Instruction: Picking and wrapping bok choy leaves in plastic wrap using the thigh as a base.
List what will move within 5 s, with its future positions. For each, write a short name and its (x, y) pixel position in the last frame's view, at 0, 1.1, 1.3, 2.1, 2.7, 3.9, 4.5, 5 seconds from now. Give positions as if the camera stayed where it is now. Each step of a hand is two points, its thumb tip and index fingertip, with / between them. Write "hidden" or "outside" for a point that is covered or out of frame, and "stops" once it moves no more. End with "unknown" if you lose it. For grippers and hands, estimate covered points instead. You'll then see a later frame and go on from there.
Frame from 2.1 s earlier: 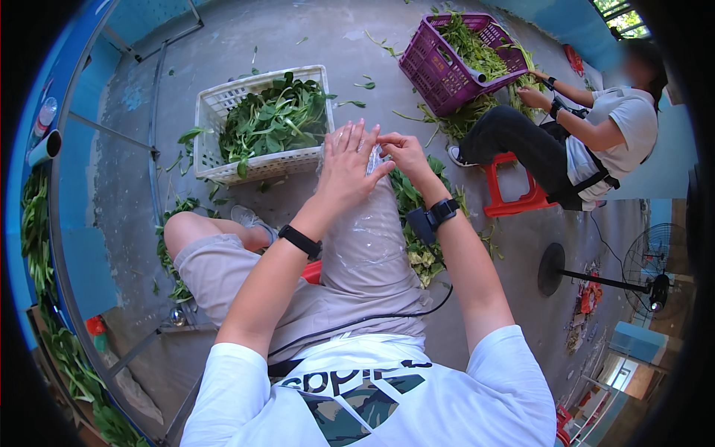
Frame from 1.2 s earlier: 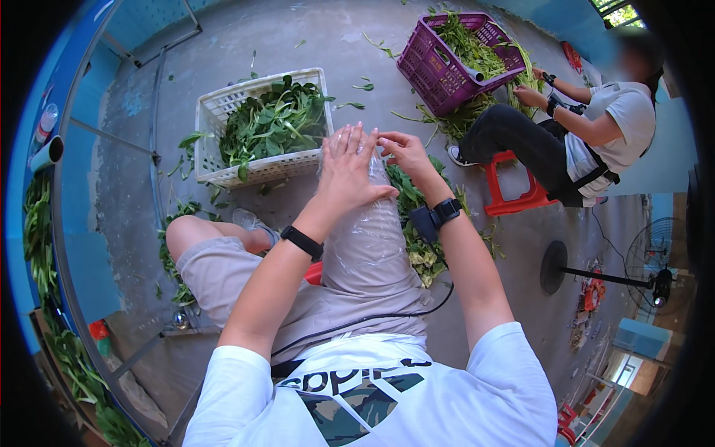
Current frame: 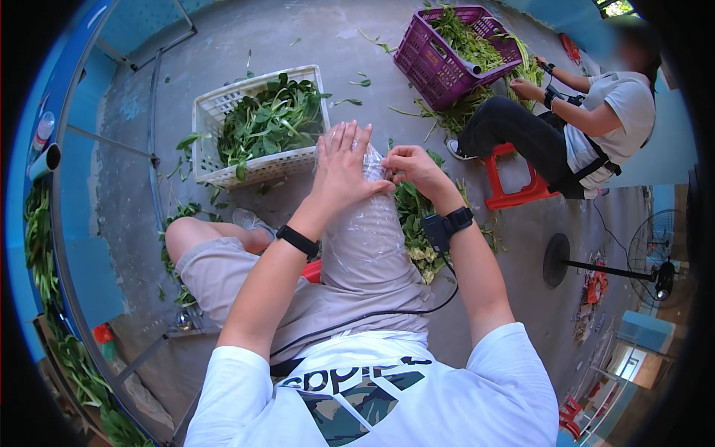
right hand: (383, 161)/(385, 163) (386, 164)/(381, 160) (391, 156)/(385, 149) (379, 156)/(371, 149) (378, 166)/(372, 148) (401, 188)/(392, 170) (399, 196)/(390, 182) (403, 248)/(403, 230)

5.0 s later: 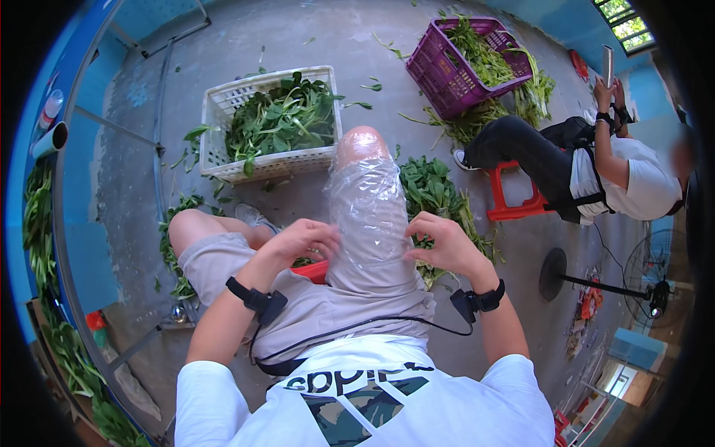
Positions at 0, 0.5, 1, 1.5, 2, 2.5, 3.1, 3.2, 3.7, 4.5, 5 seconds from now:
left hand: (333, 224)/(335, 238) (343, 248)/(342, 253) (337, 254)/(335, 259) (337, 256)/(335, 262) (340, 258)/(335, 259) (248, 288)/(241, 282) outside/(123, 439) (162, 445)/(128, 432) outside/(142, 442) (83, 375)/(66, 367) (80, 387)/(66, 377)
right hand: (409, 254)/(411, 237) (416, 249)/(410, 247) (418, 254)/(411, 252) (416, 258)/(411, 253) (419, 237)/(418, 236) (424, 196)/(422, 193) (376, 183)/(373, 180) (377, 183)/(372, 181) (374, 196)/(368, 195) (376, 213)/(370, 211) (369, 210)/(364, 209)

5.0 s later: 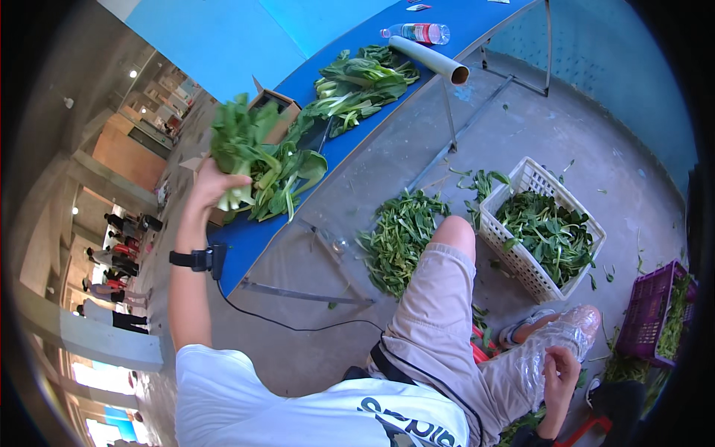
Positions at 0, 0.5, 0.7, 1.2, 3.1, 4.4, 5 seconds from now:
bunch of bok choy: (238, 152) (211, 152) (209, 149) (217, 154) (489, 295) (494, 299) (500, 301)
left hand: (246, 180)/(242, 158) (220, 179)/(222, 163) (221, 176)/(221, 160) (237, 175)/(236, 162) (421, 339)/(479, 309) (480, 354)/(498, 322) (490, 317)/(500, 297)
right hand: (550, 359)/(548, 355) (548, 357)/(547, 354) (550, 359)/(548, 355) (549, 358)/(548, 354) (482, 348)/(500, 310) (491, 334)/(501, 318) (504, 332)/(503, 319)

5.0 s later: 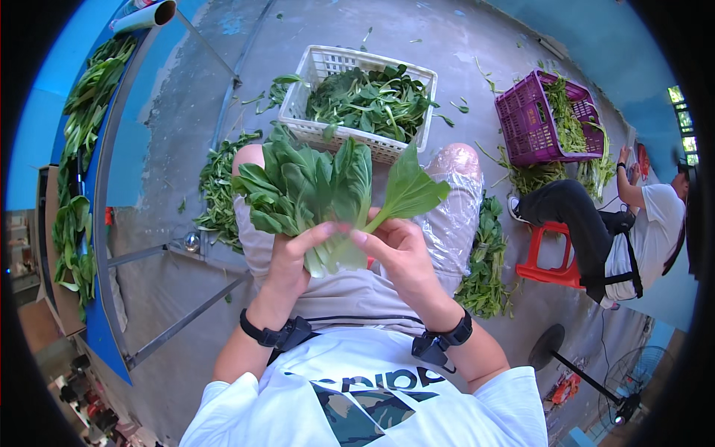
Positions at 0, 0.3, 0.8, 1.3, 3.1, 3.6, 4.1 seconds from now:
bunch of bok choy: (326, 203) (324, 202) (329, 204) (325, 201) (473, 172) (475, 178) (471, 174)
left hand: (330, 226)/(330, 197) (316, 220)/(313, 192) (358, 255)/(353, 218) (348, 238)/(340, 201) (449, 173)/(468, 151) (446, 177)/(466, 156) (458, 181)/(466, 153)
right hand: (356, 232)/(349, 218) (366, 238)/(362, 217) (356, 240)/(355, 218) (365, 222)/(350, 204) (469, 172)/(480, 140) (469, 186)/(468, 164) (461, 187)/(462, 166)

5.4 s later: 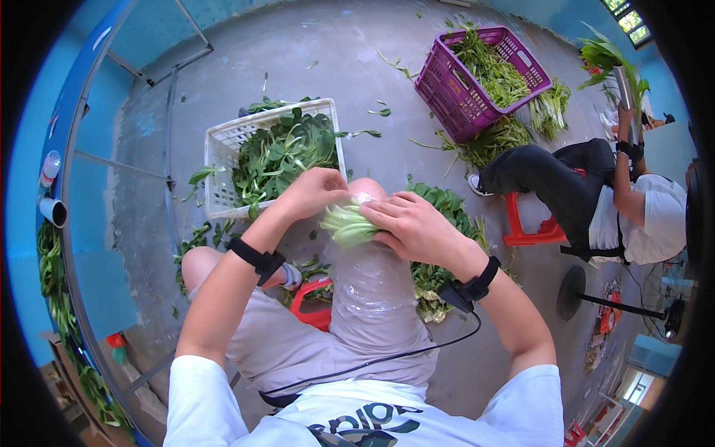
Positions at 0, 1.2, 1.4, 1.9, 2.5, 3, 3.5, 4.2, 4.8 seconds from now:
left hand: (347, 197)/(343, 197) (358, 198)/(358, 190) (357, 196)/(356, 191) (357, 195)/(356, 189) (357, 194)/(360, 185) (353, 185)/(352, 180) (352, 204)/(349, 198) (348, 196)/(349, 193) (358, 243)/(354, 238)

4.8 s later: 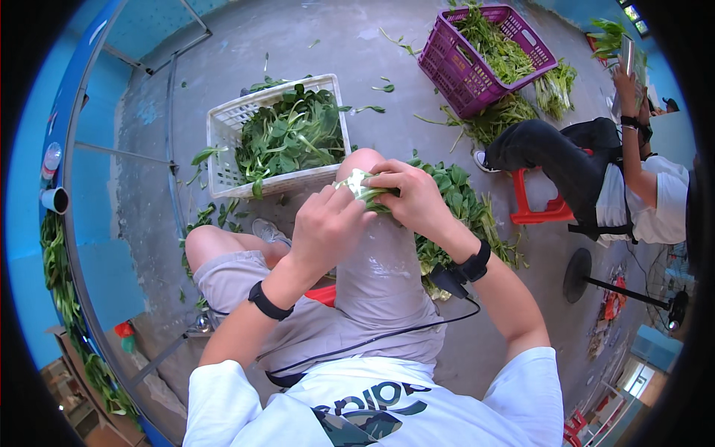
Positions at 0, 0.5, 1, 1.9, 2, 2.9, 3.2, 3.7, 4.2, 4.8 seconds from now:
clear plastic wrap sheet: (372, 229) (373, 235) (372, 244) (364, 227) (366, 232) (359, 214) (341, 216) (341, 213) (344, 217) (323, 252)
bunch of bok choy: (372, 192) (379, 202) (374, 212) (376, 199) (376, 201) (366, 204) (359, 214) (359, 214) (363, 215) (352, 248)
left hand: (363, 213)/(360, 208) (357, 229)/(360, 219) (344, 225)/(349, 204) (373, 272)/(380, 262) (367, 282)/(377, 274) (369, 241)/(384, 241) (364, 172)/(360, 166) (381, 167)/(374, 165) (372, 179)/(366, 177) (337, 220)/(354, 229)
right hand: (377, 201)/(368, 185) (375, 207)/(367, 176) (374, 218)/(365, 193) (380, 221)/(377, 185) (380, 221)/(377, 185) (390, 218)/(362, 184) (377, 217)/(361, 188) (370, 232)/(366, 203) (378, 237)/(364, 210) (375, 264)/(362, 234)

